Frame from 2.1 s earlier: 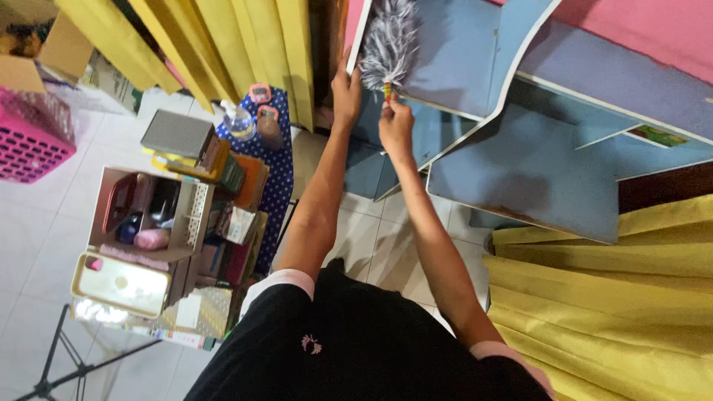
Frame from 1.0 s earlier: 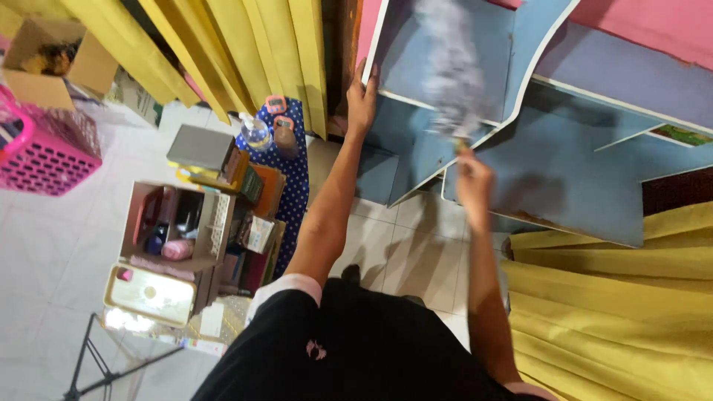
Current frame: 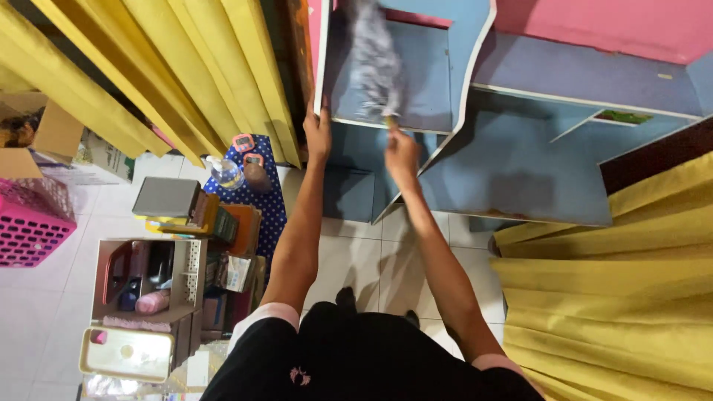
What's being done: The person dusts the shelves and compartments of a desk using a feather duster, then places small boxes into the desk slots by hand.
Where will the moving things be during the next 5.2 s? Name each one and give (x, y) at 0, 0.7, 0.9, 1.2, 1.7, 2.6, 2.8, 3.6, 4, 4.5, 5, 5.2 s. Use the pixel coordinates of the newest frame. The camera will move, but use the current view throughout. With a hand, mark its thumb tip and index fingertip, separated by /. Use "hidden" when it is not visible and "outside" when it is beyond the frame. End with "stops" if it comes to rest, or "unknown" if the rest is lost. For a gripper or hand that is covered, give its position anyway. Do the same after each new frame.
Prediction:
grey and white feather duster: (377, 69) (435, 50) (350, 56) (448, 63) (424, 83) (405, 125) (612, 100) (506, 38) (494, 44) (615, 85) (706, 105) (531, 87)
left hand: (323, 107)/(319, 93) (319, 101)/(313, 87) (319, 103)/(315, 90) (324, 105)/(318, 89) (326, 108)/(320, 95) (335, 118)/(308, 113) (399, 111)/(376, 95) (451, 87)/(440, 70) (451, 82)/(446, 61) (452, 86)/(452, 65) (462, 89)/(463, 73) (461, 83)/(461, 68)
right hand: (391, 134)/(390, 129) (404, 128)/(403, 120) (372, 133)/(371, 124) (424, 135)/(430, 123) (405, 139)/(402, 133) (477, 207)/(470, 193) (597, 181)/(594, 173) (507, 120)/(500, 109) (496, 134)/(490, 125) (565, 140)/(556, 158) (643, 146)/(625, 162) (577, 166)/(569, 163)

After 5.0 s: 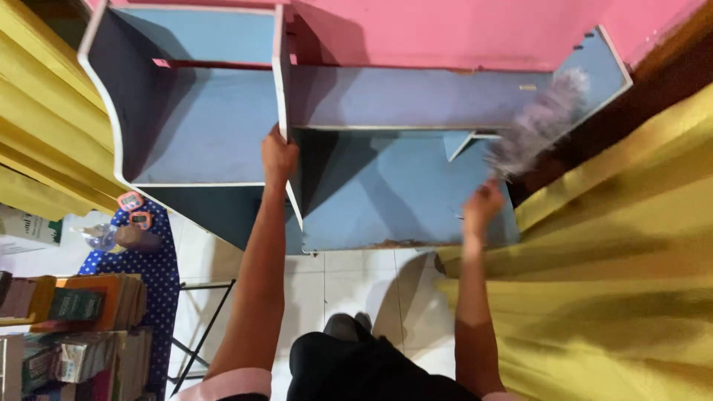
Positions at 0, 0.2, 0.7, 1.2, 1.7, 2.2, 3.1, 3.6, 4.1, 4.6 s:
grey and white feather duster: (531, 131) (365, 130) (423, 131) (600, 117) (377, 139) (340, 136) (322, 179) (315, 196) (352, 173) (411, 167)
left hand: (288, 140)/(288, 123) (286, 134)/(285, 119) (286, 140)/(284, 125) (292, 143)/(291, 131) (284, 139)/(281, 126) (285, 140)/(282, 125) (282, 140)/(278, 125) (278, 131)/(273, 127) (281, 131)/(277, 127) (282, 127)/(278, 123)
right hand: (489, 176)/(478, 193) (425, 204)/(420, 201) (459, 208)/(457, 203) (584, 195)/(587, 180) (444, 206)/(444, 205) (388, 216)/(382, 206) (372, 256)/(371, 243) (320, 246)/(316, 245) (370, 214)/(368, 206) (402, 197)/(400, 192)

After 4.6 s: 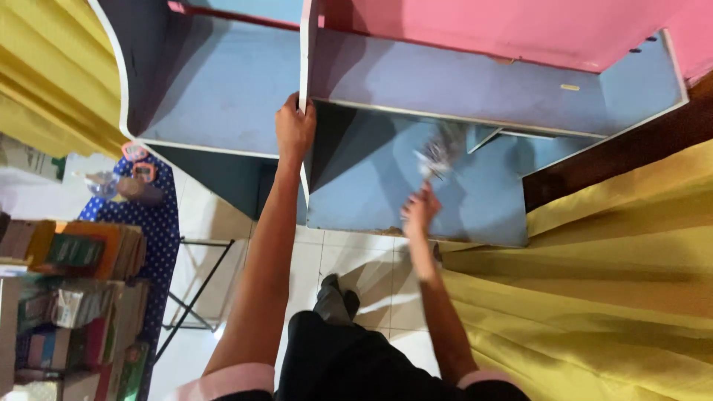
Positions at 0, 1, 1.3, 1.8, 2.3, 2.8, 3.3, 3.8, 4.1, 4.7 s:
grey and white feather duster: (437, 156) (360, 187) (362, 244) (457, 197) (392, 179) (315, 160) (445, 158) (410, 181) (442, 191) (419, 203)
right hand: (424, 186)/(422, 182) (369, 246)/(366, 233) (432, 268)/(419, 257) (431, 242)/(429, 240) (385, 227)/(387, 232) (314, 206)/(313, 210) (444, 200)/(447, 196) (408, 222)/(406, 236) (408, 232)/(411, 229) (414, 264)/(416, 260)

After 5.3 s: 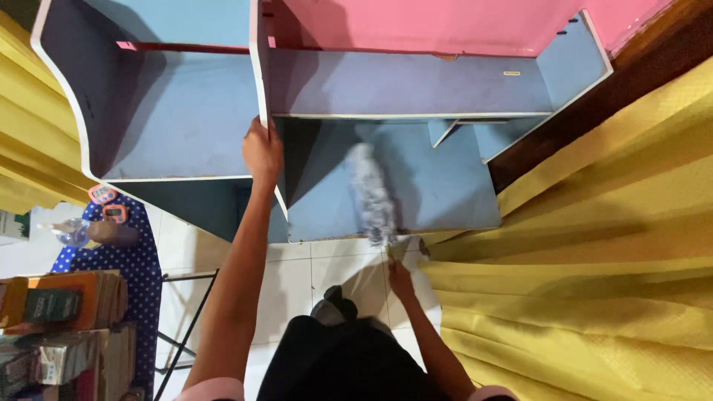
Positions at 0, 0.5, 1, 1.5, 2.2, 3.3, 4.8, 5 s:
grey and white feather duster: (374, 200) (461, 186) (471, 157) (506, 173) (443, 207) (513, 168) (521, 128) (481, 154)
left hand: (268, 120)/(265, 116) (269, 134)/(257, 119) (263, 137)/(247, 129) (261, 143)/(233, 131) (438, 251)/(420, 229) (431, 256)/(421, 231) stops
right hand: (394, 253)/(401, 251) (448, 233)/(451, 225) (475, 197)/(473, 193) (510, 214)/(506, 209) (492, 256)/(488, 249) (516, 211)/(511, 206) (565, 213)/(550, 202) (594, 211)/(579, 192)

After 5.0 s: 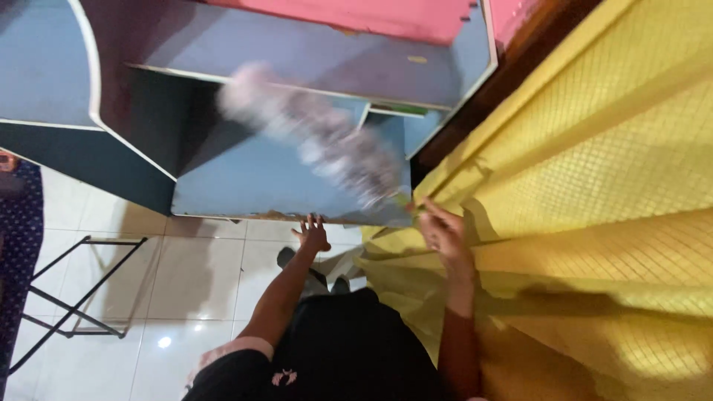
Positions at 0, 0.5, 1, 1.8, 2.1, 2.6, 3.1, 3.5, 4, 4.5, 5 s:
grey and white feather duster: (329, 145) (251, 164) (224, 194) (217, 43) (198, 138) (30, 74) (42, 89) outside outside outside (123, 232)
left hand: (329, 247)/(318, 213) (318, 243)/(317, 217) (314, 241)/(311, 223) (117, 147)/(100, 134) (117, 140)/(89, 125) (138, 194)/(123, 177) (117, 291)/(109, 279) (86, 285)/(81, 272) (46, 279)/(50, 266) (65, 279)/(73, 267) (90, 274)/(97, 262)
right hand: (430, 214)/(424, 194) (368, 204)/(360, 188) (338, 209)/(330, 193) (294, 116)/(289, 107) (317, 157)/(307, 156) (135, 145)/(128, 128) (132, 163)/(128, 149) (104, 155)/(99, 152) (84, 182)/(87, 180) (24, 123)/(36, 124) (209, 276)/(206, 271)

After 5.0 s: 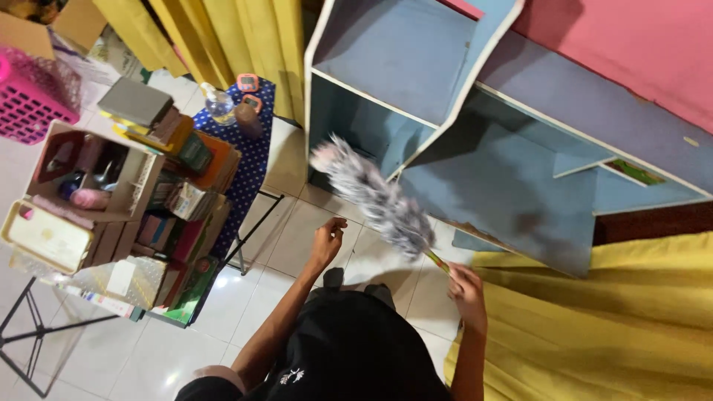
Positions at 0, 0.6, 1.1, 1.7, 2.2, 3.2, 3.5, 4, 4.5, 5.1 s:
grey and white feather duster: (381, 206) (470, 212) (543, 229) (533, 191) (457, 219) (534, 202) (495, 210) (511, 198) (525, 169) (516, 152)
left hand: (337, 230)/(344, 222) (398, 222)/(397, 204) (413, 238)/(410, 207) (413, 256)/(405, 229) (409, 274)/(402, 251) (436, 294)/(433, 272) (455, 281)/(452, 262) (475, 276)/(471, 257) (469, 263)/(467, 243) (466, 246)/(466, 225)
right hand: (455, 271)/(448, 265) (452, 271)/(452, 264) (507, 277)/(504, 282) (507, 237)/(502, 235) (519, 251)/(519, 247) (543, 264)/(540, 264) (525, 260)/(524, 265) (534, 249)/(533, 252) (521, 224)/(518, 227) (528, 196)/(528, 200)

